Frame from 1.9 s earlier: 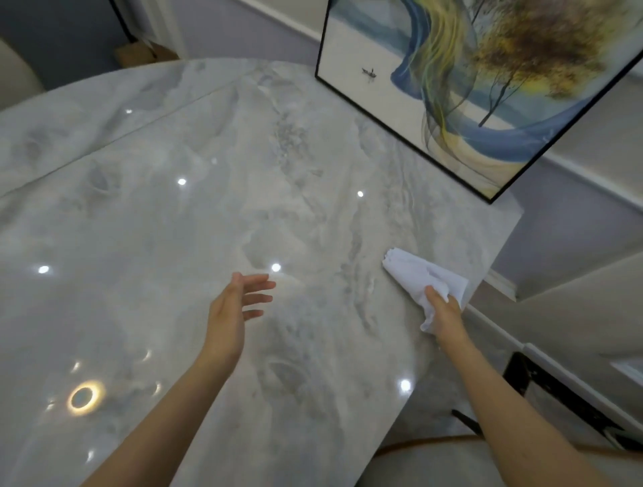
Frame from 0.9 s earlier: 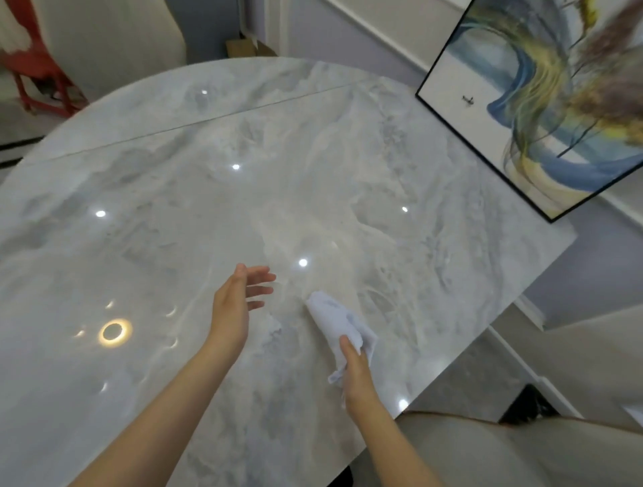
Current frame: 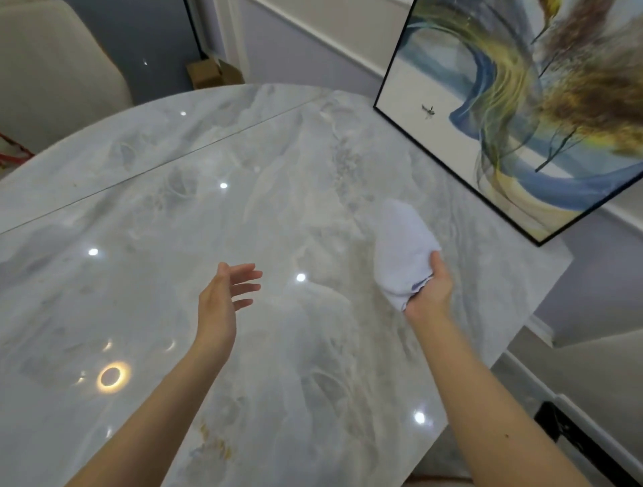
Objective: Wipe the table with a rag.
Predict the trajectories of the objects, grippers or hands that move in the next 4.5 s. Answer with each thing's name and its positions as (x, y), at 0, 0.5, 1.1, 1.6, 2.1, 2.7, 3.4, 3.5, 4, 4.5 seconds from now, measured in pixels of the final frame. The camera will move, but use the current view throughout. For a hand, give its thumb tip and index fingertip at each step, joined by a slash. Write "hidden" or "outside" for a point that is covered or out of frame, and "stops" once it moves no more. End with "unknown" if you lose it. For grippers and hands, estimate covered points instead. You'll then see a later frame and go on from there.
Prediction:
white cloth rag: (404, 251) (413, 226) (320, 249) (287, 354) (237, 459) (233, 466) (438, 337) (452, 330) (353, 357) (216, 417)
pile of yellow crumbs: (213, 442) (213, 442) (213, 442) (213, 442) (199, 436) (186, 460) stops
left hand: (219, 263)/(254, 267) (221, 271)/(250, 272) (175, 291)/(210, 288) (94, 375)/(142, 370) outside outside (145, 378)/(192, 381) (163, 368)/(208, 371) (138, 376)/(182, 379) outside
right hand: (426, 248)/(406, 243) (417, 223)/(414, 229) (319, 249)/(322, 242) (282, 358)/(286, 337) (221, 468)/(240, 452) (245, 458)/(232, 458) (455, 338)/(436, 331) (472, 330)/(459, 322) (342, 368)/(348, 349) (191, 431)/(224, 408)

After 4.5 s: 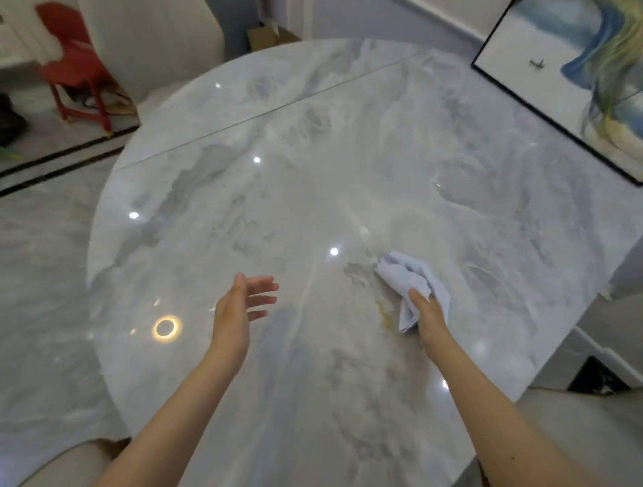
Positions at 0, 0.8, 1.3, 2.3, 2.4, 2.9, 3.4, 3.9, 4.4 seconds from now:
white cloth rag: (412, 284) (364, 376) (347, 461) (413, 436) (408, 435) (370, 466) (314, 426) (297, 367) (285, 332)
left hand: (236, 273)/(271, 281) (180, 331)/(229, 335) (195, 403)/(251, 402) (202, 402)/(256, 409) (210, 393)/(260, 408) (188, 360)/(234, 378) (149, 343)/(194, 356) (143, 296)/(190, 301) (166, 238)/(208, 247)
right hand: (402, 288)/(406, 284) (363, 387)/(355, 370) (346, 468)/(346, 440) (419, 445)/(416, 432) (413, 454)/(414, 443) (362, 482)/(364, 466) (292, 439)/(321, 411) (282, 378)/(293, 356) (267, 334)/(282, 323)

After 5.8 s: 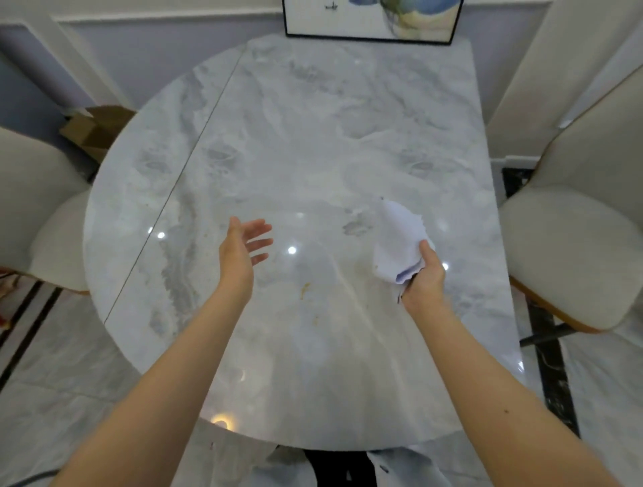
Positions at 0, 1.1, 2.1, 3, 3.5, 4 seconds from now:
white cloth rag: (399, 243) (295, 277) (306, 255) (449, 249) (383, 243) (310, 277)
left hand: (232, 218)/(265, 223) (170, 227)/(194, 236) (182, 198)/(209, 208) (272, 210)/(296, 221) (251, 209)/(276, 219) (180, 221)/(205, 231)
right hand: (418, 243)/(405, 240) (279, 279)/(303, 270) (327, 259)/(301, 252) (459, 247)/(445, 259) (378, 239)/(379, 229) (304, 277)/(311, 267)

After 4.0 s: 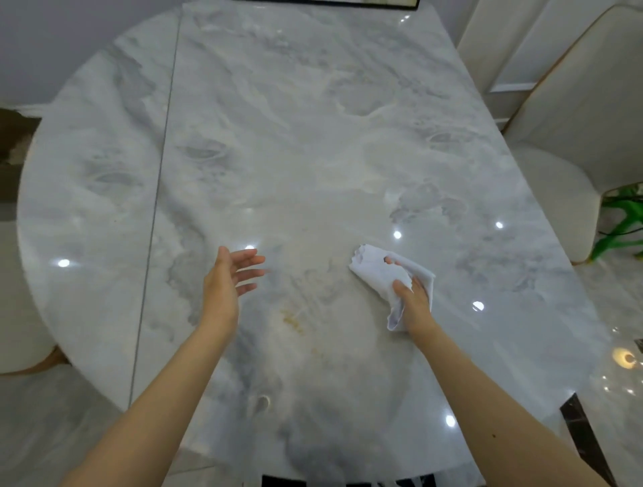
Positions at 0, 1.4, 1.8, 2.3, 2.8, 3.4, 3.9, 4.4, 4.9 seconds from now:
white cloth rag: (392, 278) (274, 286) (245, 267) (186, 269) (127, 292) (177, 301) (193, 348) (135, 328) (141, 265)
left hand: (220, 247)/(255, 252) (74, 216)/(122, 223) (35, 207)/(87, 213) outside/(16, 204) outside/(12, 207) outside outside/(11, 247) outside/(14, 195) outside/(35, 159)
right hand: (393, 280)/(382, 266) (262, 292)/(287, 274) (219, 264)/(252, 250) (164, 265)/(199, 258) (107, 292)/(139, 283) (190, 299)/(184, 297) (187, 355)/(204, 353) (106, 308)/(159, 324) (114, 251)/(161, 262)

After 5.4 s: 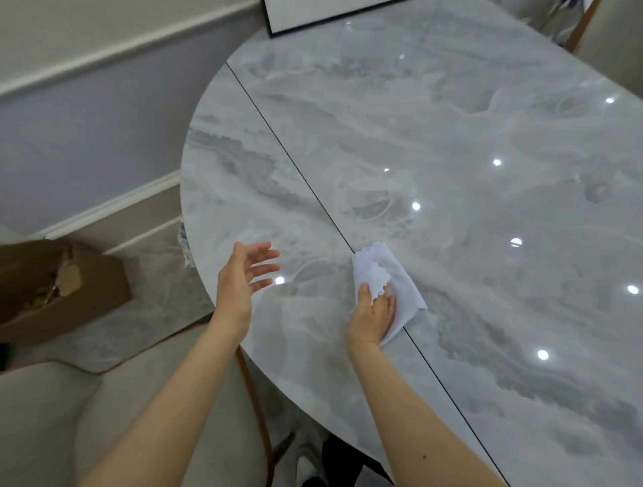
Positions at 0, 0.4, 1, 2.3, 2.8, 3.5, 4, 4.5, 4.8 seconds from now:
white cloth rag: (385, 286) (348, 254) (385, 241) (440, 241) (402, 260) (447, 240) (510, 214) (439, 205) (379, 232)
left hand: (235, 241)/(271, 245) (208, 234)/(245, 237) (242, 215)/(282, 219) (363, 136)/(382, 156) (354, 153)/(374, 176) (347, 127)/(368, 146) (356, 122)/(374, 140) (354, 118)/(374, 136) (335, 120)/(357, 141)
right hand: (368, 285)/(371, 275) (332, 258)/(332, 255) (404, 238)/(388, 241) (438, 231)/(439, 248) (396, 257)/(406, 257) (475, 245)/(468, 233) (514, 208)/(502, 212) (440, 208)/(422, 216) (378, 231)/(375, 232)

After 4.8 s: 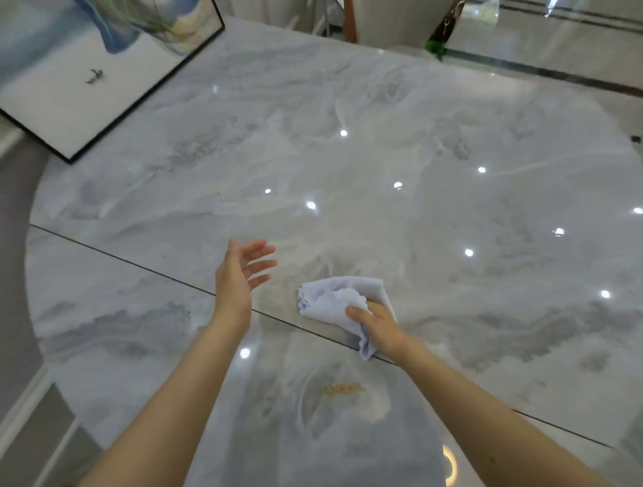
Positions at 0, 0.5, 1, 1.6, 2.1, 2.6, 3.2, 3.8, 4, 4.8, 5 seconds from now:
white cloth rag: (345, 306) (362, 344) (438, 366) (499, 466) (408, 383) (303, 379) (195, 327) (156, 296) (170, 280) (222, 194) (210, 177)
left hand: (231, 239)/(266, 242) (203, 297)/(244, 297) (256, 265)/(288, 280) (321, 296)/(348, 321) (222, 283)/(253, 300) (116, 265)/(148, 281) (2, 251)/(43, 261) outside/(7, 252) outside/(9, 241) (33, 202)/(68, 205) (29, 205)/(62, 206)
right hand: (344, 307)/(340, 308) (376, 339)/(363, 350) (465, 373)/(451, 361) (511, 475)/(500, 467) (405, 385)/(401, 369) (297, 376)/(295, 372) (182, 321)/(192, 317) (154, 294)/(169, 290) (172, 276)/(178, 280) (216, 177)/(224, 187) (198, 165)/(209, 167)

